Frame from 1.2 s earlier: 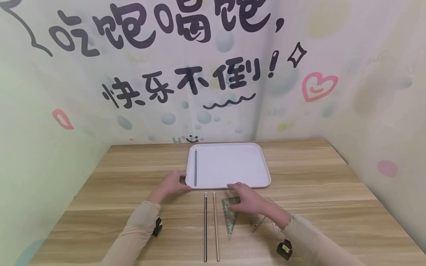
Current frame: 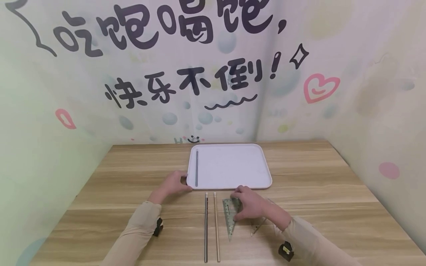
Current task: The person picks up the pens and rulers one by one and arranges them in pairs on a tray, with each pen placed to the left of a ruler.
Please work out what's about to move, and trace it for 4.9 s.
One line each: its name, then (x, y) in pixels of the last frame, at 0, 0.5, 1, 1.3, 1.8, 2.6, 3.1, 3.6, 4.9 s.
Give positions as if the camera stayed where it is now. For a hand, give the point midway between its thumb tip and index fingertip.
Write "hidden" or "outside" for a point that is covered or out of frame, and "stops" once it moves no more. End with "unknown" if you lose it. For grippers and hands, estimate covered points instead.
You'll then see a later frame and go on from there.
translucent green triangle ruler: (231, 213) (232, 213) (231, 213) (231, 212) (232, 211) (231, 210) (233, 209) (233, 206) (236, 191)
right hand: (232, 207) (232, 207) (232, 207) (232, 207) (232, 207) (231, 203) (238, 202) (241, 200) (244, 184)

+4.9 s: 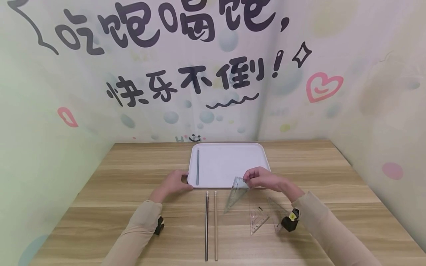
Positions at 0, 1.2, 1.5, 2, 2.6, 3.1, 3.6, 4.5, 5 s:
translucent green triangle ruler: (236, 191) (232, 178) (229, 175) (225, 169) (221, 165) (219, 164) (217, 164) (213, 163) (213, 164)
right hand: (245, 183) (238, 170) (235, 166) (230, 160) (226, 157) (224, 156) (222, 155) (217, 154) (216, 155)

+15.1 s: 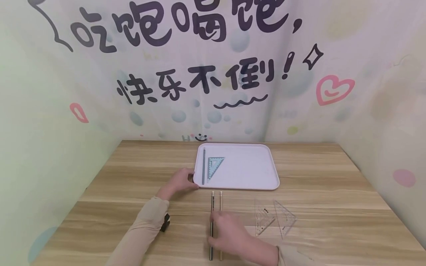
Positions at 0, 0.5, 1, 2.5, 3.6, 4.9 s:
black pencil: (212, 225) (212, 225) (212, 225) (212, 225) (210, 223) (214, 215)
right hand: (210, 230) (209, 238) (208, 241) (208, 252) (210, 250) (220, 234)

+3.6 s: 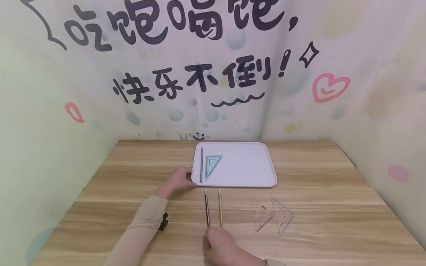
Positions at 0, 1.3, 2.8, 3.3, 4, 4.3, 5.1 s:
black pencil: (208, 222) (212, 214) (221, 207) (223, 198) (226, 181) (227, 176) (228, 171)
right hand: (209, 248) (218, 232) (228, 226) (230, 215) (232, 198) (232, 194) (232, 188)

